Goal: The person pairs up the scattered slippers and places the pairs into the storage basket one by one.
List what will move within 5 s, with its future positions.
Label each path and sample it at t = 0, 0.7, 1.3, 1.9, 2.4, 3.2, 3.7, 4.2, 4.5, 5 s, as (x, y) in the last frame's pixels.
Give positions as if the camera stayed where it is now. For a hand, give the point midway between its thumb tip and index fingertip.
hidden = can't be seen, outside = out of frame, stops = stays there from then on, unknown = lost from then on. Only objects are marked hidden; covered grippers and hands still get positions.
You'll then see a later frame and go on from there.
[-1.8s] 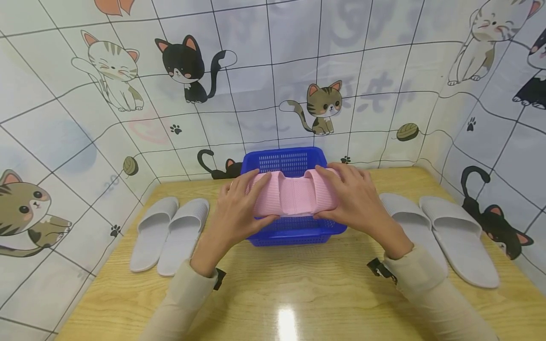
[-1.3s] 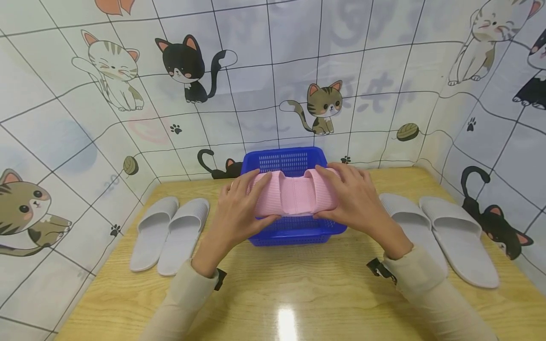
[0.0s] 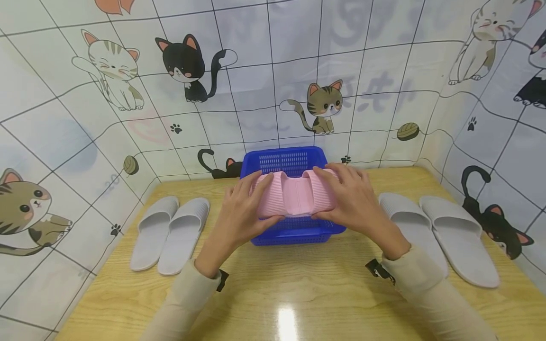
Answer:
pink slipper: (280, 195) (281, 195) (280, 196) (281, 197) (284, 197) (283, 198) (282, 179) (285, 154) (278, 146) (273, 164)
pink slipper: (319, 192) (318, 193) (314, 194) (310, 196) (309, 197) (308, 198) (314, 192) (313, 175) (301, 171) (300, 190)
left hand: (281, 199) (282, 199) (283, 199) (287, 200) (290, 201) (290, 204) (233, 165) (245, 184) (247, 191) (248, 193)
right hand: (317, 194) (315, 196) (312, 197) (309, 200) (306, 202) (310, 200) (317, 189) (314, 172) (301, 165) (287, 167)

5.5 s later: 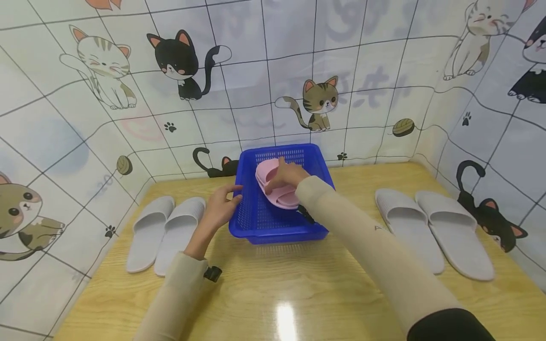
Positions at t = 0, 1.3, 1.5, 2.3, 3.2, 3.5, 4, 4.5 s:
pink slipper: (268, 174) (263, 184) (263, 185) (268, 185) stops
pink slipper: (284, 197) (268, 208) stops
left hand: (245, 191) (245, 191) (245, 191) (244, 191) (222, 189) (195, 194) (192, 206) (191, 211)
right hand: (278, 173) (270, 185) (271, 186) (272, 158) (370, 183) (393, 188) (395, 199) (400, 203)

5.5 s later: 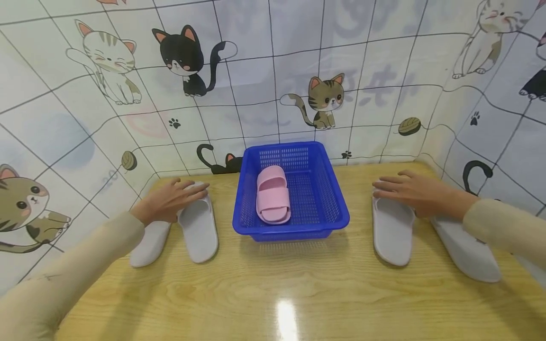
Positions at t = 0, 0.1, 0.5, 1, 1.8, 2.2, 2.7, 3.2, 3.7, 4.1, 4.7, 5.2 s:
white slipper: (198, 224) (201, 220) (201, 201) (222, 176) (256, 173) (259, 173) (258, 176) (261, 179) stops
white slipper: (392, 224) (393, 218) (390, 195) (369, 179) (348, 168) (340, 165) (340, 164) (330, 168) (318, 167) (314, 172) stops
left hand: (196, 207) (196, 203) (193, 186) (207, 173) (235, 172) (238, 174) (238, 179) (241, 182) (244, 183) stops
right hand: (398, 199) (399, 196) (397, 179) (389, 168) (372, 164) (370, 166) (368, 170) (367, 172) (362, 174) (358, 174) (355, 176) (353, 176)

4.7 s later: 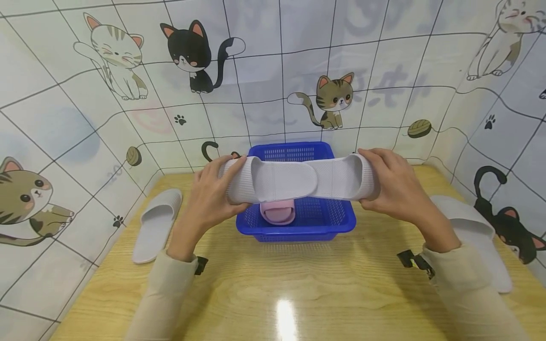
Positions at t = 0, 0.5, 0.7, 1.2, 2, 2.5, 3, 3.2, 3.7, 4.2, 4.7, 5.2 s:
white slipper: (270, 180) (270, 181) (271, 181) (273, 182) (277, 182) (279, 184) (281, 185) (282, 185) (284, 185) (286, 186) stops
right hand: (364, 178) (361, 178) (361, 179) (359, 179) (356, 180) (354, 182) (351, 183) (351, 184) (350, 184) (348, 185) (346, 186) (343, 188)

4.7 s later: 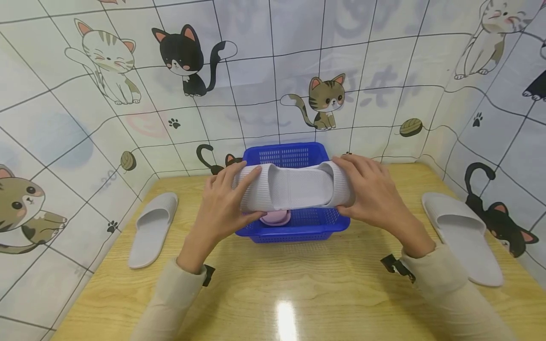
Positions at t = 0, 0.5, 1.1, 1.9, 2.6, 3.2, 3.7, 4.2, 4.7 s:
white slipper: (339, 184) (336, 186) (334, 186) (332, 187) (330, 187) (326, 189) (324, 189) (322, 191) (317, 194)
left hand: (265, 194) (267, 195) (269, 196) (272, 197) (274, 197) (277, 198) (281, 198) (283, 199) (287, 201)
right hand: (339, 186) (336, 187) (335, 188) (332, 189) (328, 190) (325, 192) (323, 192) (322, 193) (317, 197)

